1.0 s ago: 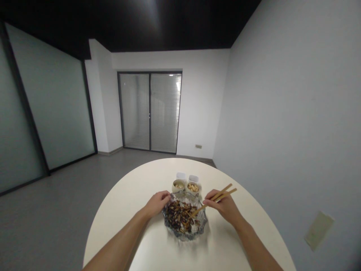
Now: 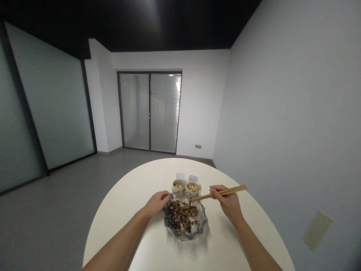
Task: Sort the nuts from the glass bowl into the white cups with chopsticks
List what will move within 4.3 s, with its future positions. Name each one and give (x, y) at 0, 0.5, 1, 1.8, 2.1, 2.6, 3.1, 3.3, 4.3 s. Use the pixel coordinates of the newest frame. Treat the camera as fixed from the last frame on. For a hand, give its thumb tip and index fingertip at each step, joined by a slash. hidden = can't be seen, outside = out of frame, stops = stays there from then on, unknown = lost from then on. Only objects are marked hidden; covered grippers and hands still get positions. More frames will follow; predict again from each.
small dark nut: (190, 200) (191, 187) (195, 179) hidden hidden hidden hidden hidden hidden
right hand: (210, 188)/(209, 189) (213, 186)/(212, 186) (212, 185)/(210, 186) (216, 183)/(214, 186) (210, 190)/(210, 195) (203, 197)/(204, 200) (204, 196)/(206, 200) stops

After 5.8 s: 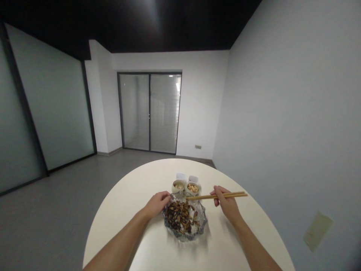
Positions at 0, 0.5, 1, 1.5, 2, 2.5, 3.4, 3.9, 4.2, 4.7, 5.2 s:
pair of wooden chopsticks: (216, 196) (220, 192) (221, 191) (219, 191) (221, 196) (212, 198) (215, 197) (220, 194) (222, 193) (221, 191) (219, 192)
small dark nut: (187, 198) (192, 184) (196, 179) hidden hidden hidden hidden hidden hidden hidden hidden
small dark nut: hidden hidden hidden hidden hidden hidden (187, 198) (191, 190) (195, 185) (196, 181) (196, 181)
right hand: (215, 186)/(210, 196) (220, 184)/(213, 189) (221, 183)/(215, 188) (218, 184)/(214, 190) (220, 186)/(213, 194) (210, 188)/(206, 198) (213, 187)/(207, 196) (218, 186)/(211, 193) (219, 185)/(212, 191) stops

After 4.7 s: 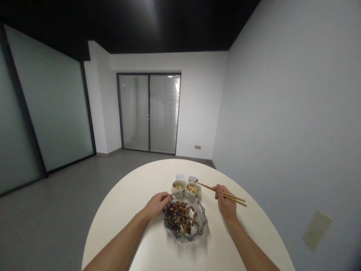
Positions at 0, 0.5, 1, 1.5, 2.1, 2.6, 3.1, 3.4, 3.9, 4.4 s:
pair of wooden chopsticks: (220, 192) (218, 192) (220, 191) (218, 202) (210, 202) (210, 203) (206, 207) (211, 204) (210, 202) (212, 200)
right hand: (218, 185)/(212, 190) (215, 185)/(211, 191) (218, 184)/(213, 188) (219, 189)/(212, 204) (206, 193)/(201, 205) (211, 192)/(205, 205) (205, 195)/(200, 209) (212, 191)/(205, 205) (208, 191)/(203, 204) (212, 189)/(207, 200)

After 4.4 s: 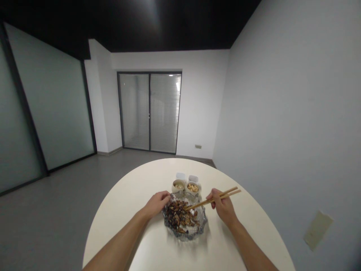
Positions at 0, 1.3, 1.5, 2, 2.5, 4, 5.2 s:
pair of wooden chopsticks: (213, 199) (216, 194) (218, 192) (223, 190) (221, 190) (215, 201) (223, 193)
small dark nut: hidden (186, 200) (187, 193) (194, 182) (196, 180) hidden hidden
small dark nut: hidden hidden hidden hidden hidden (191, 214) (193, 191)
right hand: (213, 188)/(207, 200) (220, 183)/(212, 193) (223, 182)/(214, 190) (228, 182)/(218, 187) (222, 183)/(214, 186) (218, 186)/(210, 200) (228, 183)/(217, 190)

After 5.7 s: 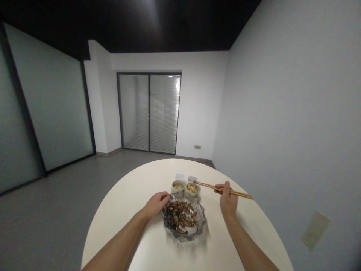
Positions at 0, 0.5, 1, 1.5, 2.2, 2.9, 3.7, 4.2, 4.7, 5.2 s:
pair of wooden chopsticks: (222, 190) (221, 189) (220, 189) (221, 192) (218, 201) (210, 198) (208, 202) stops
right hand: (227, 182)/(217, 187) (222, 181)/(214, 186) (220, 182)/(212, 183) (222, 184)/(212, 188) (217, 187)/(213, 201) (204, 195)/(205, 200) (200, 202)/(202, 203) (196, 202)/(195, 203) stops

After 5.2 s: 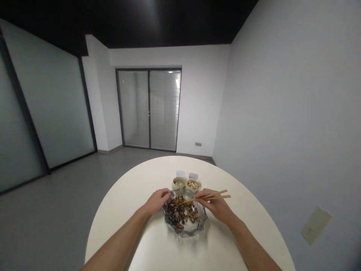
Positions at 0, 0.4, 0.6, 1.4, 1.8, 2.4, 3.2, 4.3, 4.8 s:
pair of wooden chopsticks: (206, 198) (211, 195) (216, 191) (219, 187) (219, 187) (215, 191) (212, 194) (212, 195) (220, 188)
small dark nut: hidden (184, 195) (186, 188) (197, 178) hidden hidden hidden hidden hidden
small dark nut: hidden hidden hidden hidden hidden hidden hidden (188, 201) (191, 183)
right hand: (197, 198)/(195, 198) (201, 194)/(200, 194) (205, 188)/(204, 189) (210, 183)/(209, 182) (210, 182)/(209, 182) (205, 189)/(205, 190) (203, 193)/(203, 194) (202, 195)/(202, 194) (209, 186)/(208, 186)

